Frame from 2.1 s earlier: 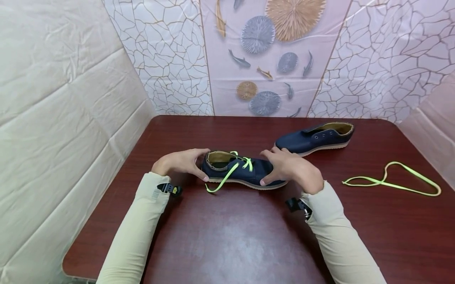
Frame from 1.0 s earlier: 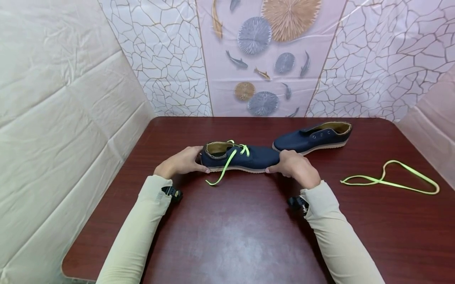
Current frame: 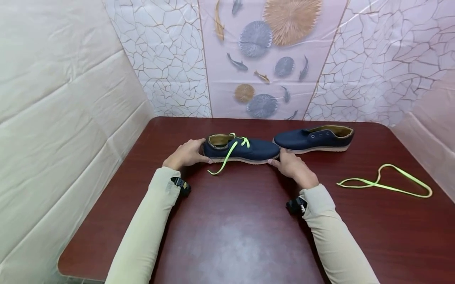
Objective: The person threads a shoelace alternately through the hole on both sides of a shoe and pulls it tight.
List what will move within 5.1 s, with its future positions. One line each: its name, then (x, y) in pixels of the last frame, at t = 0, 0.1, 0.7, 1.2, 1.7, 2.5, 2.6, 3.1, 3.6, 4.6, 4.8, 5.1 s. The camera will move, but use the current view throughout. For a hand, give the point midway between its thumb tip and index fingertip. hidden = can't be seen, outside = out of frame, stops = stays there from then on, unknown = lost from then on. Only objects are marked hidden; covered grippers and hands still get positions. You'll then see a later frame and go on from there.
navy shoe: (314, 140) (314, 140) (314, 140) (314, 140) (316, 140) (313, 145) (312, 146) (300, 153) (298, 163) (298, 162) (292, 164) (284, 167)
left hand: (215, 152) (215, 152) (217, 148) (219, 149) (219, 150) (219, 150) (219, 150) (219, 150) (218, 150) (225, 128) (237, 136) (253, 159)
right hand: (279, 155) (279, 155) (278, 164) (290, 151) (326, 131) (318, 138) (313, 140) (305, 150) (295, 144) (312, 149) (306, 149) (296, 154)

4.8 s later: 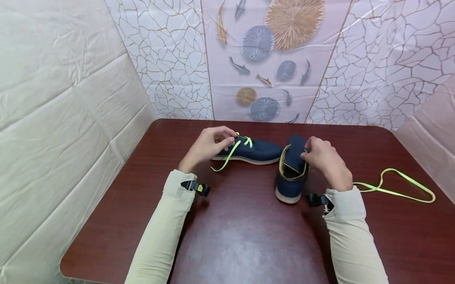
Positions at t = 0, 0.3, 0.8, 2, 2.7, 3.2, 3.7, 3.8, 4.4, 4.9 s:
navy shoe: (294, 167) (285, 171) (282, 175) (256, 176) (252, 177) stops
left hand: (239, 139) (255, 162) (267, 184) (233, 164) (240, 168) (242, 165) (244, 162) stops
right hand: (307, 152) (298, 158) (291, 160) (289, 169) (280, 168) (281, 170) (282, 171) (282, 172) (283, 171) (286, 172)

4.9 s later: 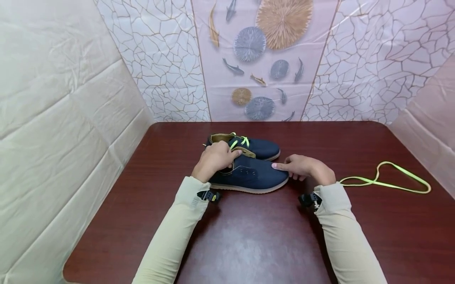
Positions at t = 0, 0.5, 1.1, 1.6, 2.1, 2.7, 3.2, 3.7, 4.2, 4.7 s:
neon green shoelace: (385, 180) (385, 180) (385, 180) (388, 182) (381, 184) (351, 181) (294, 202) (288, 200) stops
left hand: (241, 159) (245, 159) (255, 171) stops
right hand: (282, 170) (291, 176) (341, 162) (347, 182) (343, 175) (293, 170) (266, 177) (260, 179) stops

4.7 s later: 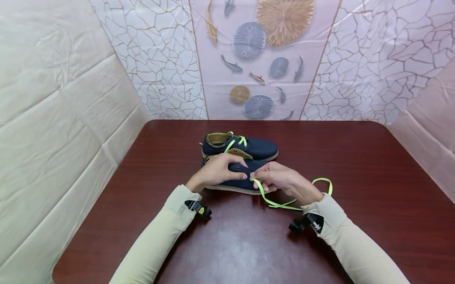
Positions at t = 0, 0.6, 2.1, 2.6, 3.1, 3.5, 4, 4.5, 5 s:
neon green shoelace: (284, 206) (283, 205) (269, 198) (267, 198) (264, 196) stops
left hand: (252, 174) (251, 163) (247, 152) (247, 148) (250, 159) stops
right hand: (257, 181) (256, 181) (253, 173) (252, 173) (251, 162) (252, 161) (252, 163) (254, 167) (253, 169)

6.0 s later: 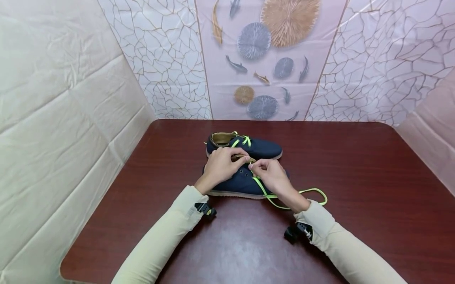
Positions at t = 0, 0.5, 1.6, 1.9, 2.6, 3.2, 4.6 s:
neon green shoelace: (267, 195) (268, 196) (269, 197) (266, 195) (257, 184) (257, 185) (247, 158)
left hand: (254, 158) (254, 156) (255, 147) (249, 137) (235, 119) (253, 135) (199, 93)

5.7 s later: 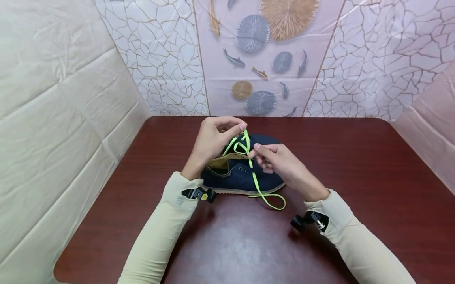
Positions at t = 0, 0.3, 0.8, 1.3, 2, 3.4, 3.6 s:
left hand: (250, 126) (258, 137) (261, 158) (248, 161) (248, 168) (245, 167) (240, 165)
right hand: (256, 151) (253, 151) (259, 156) (257, 156) (254, 166) (253, 171) (252, 171)

